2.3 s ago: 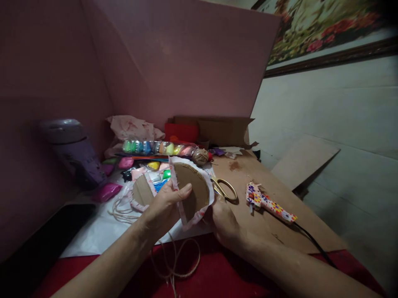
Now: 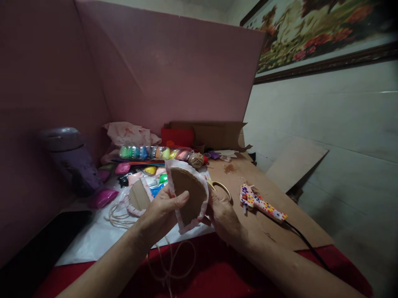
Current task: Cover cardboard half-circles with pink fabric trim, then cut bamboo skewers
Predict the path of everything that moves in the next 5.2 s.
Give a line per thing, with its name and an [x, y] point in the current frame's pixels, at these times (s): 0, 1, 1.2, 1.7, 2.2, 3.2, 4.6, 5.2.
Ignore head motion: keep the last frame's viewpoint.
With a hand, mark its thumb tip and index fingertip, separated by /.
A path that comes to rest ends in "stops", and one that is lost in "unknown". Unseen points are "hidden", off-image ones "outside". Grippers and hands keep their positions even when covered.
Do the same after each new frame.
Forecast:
left hand: [191, 194]/[197, 181] [192, 194]/[197, 191] [193, 193]/[197, 190] [194, 196]/[198, 193] [197, 197]/[199, 193] [188, 188]/[192, 183] [193, 190]/[196, 186] [193, 193]/[196, 188]
right hand: [205, 185]/[195, 208] [203, 186]/[202, 189] [205, 186]/[203, 190] [208, 184]/[204, 192] [206, 187]/[204, 192] [196, 193]/[198, 203] [210, 181]/[201, 198] [206, 182]/[205, 194]

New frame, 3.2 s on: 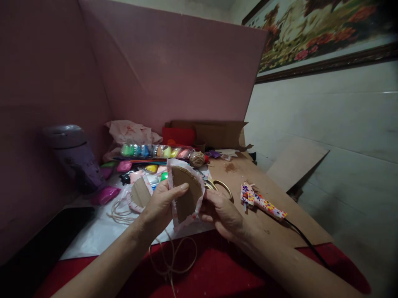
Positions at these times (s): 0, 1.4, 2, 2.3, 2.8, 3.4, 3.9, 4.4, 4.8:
left hand: [190, 186]/[194, 181] [195, 187]/[198, 183] [195, 190]/[198, 185] [193, 187]/[195, 182] [197, 190]/[196, 189] [199, 191]/[198, 189] [203, 192]/[199, 193] [192, 183]/[193, 177] [196, 190]/[196, 187]
right hand: [198, 190]/[199, 200] [212, 179]/[203, 196] [208, 179]/[206, 192] [204, 190]/[202, 192] [206, 193]/[202, 193] [208, 195]/[206, 195] [206, 192]/[204, 195] [207, 198]/[204, 201] [207, 193]/[202, 194]

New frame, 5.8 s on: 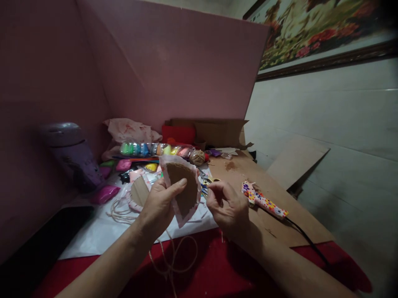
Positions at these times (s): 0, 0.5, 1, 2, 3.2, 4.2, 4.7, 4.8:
cardboard half-circle with pink fabric trim: [182, 188] [190, 197] [189, 197] [189, 200] [189, 203] [192, 207] stops
left hand: [188, 180]/[191, 171] [196, 192]/[203, 188] [196, 193]/[204, 183] [195, 189]/[202, 183] [197, 190]/[199, 190] [198, 187]/[200, 189] [200, 194]/[201, 200] [200, 193]/[200, 200]
right hand: [210, 193]/[206, 193] [208, 182]/[211, 201] [206, 186]/[212, 207] [208, 187]/[202, 199] [204, 186]/[208, 197] [208, 185]/[209, 199] [206, 183]/[208, 193] [207, 183]/[207, 193]

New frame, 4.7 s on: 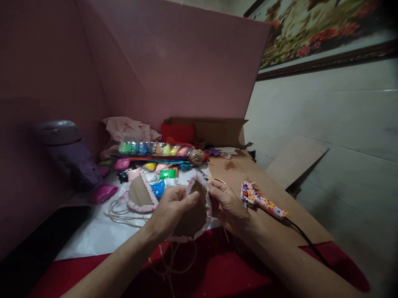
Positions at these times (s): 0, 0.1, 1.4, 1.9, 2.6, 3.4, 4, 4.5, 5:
cardboard half-circle with pink fabric trim: [192, 209] [192, 210] [191, 214] [191, 216] [189, 217] [188, 215] [194, 224] [196, 230] [196, 231]
floral patterned hot glue gun: [259, 199] [259, 199] [259, 199] [259, 199] [259, 199] [257, 198] [271, 192] [244, 198] [243, 197]
left hand: [200, 194]/[201, 201] [200, 194]/[200, 200] [203, 196]/[202, 199] [206, 199]/[206, 204] [200, 195]/[201, 198] [198, 193]/[200, 193] [206, 203]/[209, 206] [211, 209]/[214, 212] [212, 209]/[214, 215]
right hand: [207, 183]/[208, 193] [207, 183]/[207, 194] [207, 185]/[201, 187] [206, 188]/[205, 190] [212, 178]/[208, 186] [257, 206]/[251, 196] [266, 204]/[259, 203] [236, 213]/[237, 233] [234, 211]/[244, 231]

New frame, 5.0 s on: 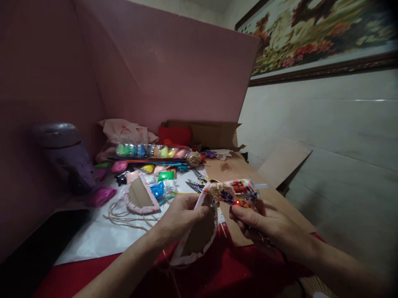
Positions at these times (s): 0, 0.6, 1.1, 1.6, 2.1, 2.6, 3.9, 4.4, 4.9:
floral patterned hot glue gun: [240, 195] [242, 194] [243, 194] [245, 195] [245, 196] [243, 195] [245, 202] [243, 199] [242, 195]
right hand: [233, 208]/[242, 225] [236, 207]/[245, 229] [236, 206]/[245, 230] [237, 208]/[249, 232] [237, 209]/[255, 235] [236, 208]/[251, 233] [236, 213]/[255, 242] [235, 212]/[253, 242] [233, 208]/[253, 230]

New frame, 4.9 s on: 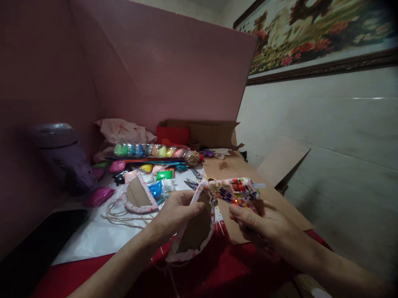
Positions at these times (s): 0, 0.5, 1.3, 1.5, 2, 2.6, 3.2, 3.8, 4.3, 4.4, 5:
cardboard half-circle with pink fabric trim: [194, 225] [194, 225] [194, 226] [194, 226] [195, 226] [194, 226] [194, 226] [194, 227] [192, 222] [196, 220] [190, 215]
floral patterned hot glue gun: [238, 193] [238, 193] [238, 193] [237, 195] [238, 194] [237, 194] [238, 195] [247, 187] [248, 188] [246, 189] [247, 184]
left hand: [208, 204]/[207, 210] [206, 206]/[208, 210] [207, 210]/[210, 212] [207, 209]/[210, 212] [207, 209]/[210, 213] [207, 210]/[210, 213] [208, 208]/[211, 211] [205, 207]/[207, 210] [204, 201]/[204, 206] [204, 201]/[206, 204] [202, 198]/[195, 196]
right hand: [229, 206]/[249, 228] [229, 206]/[249, 229] [229, 206]/[246, 225] [227, 209]/[242, 225] [230, 205]/[250, 229] [228, 207]/[244, 225] [230, 207]/[248, 228] [238, 199]/[239, 218] [248, 186]/[243, 180] [244, 188]/[242, 184] [201, 169]/[203, 187]

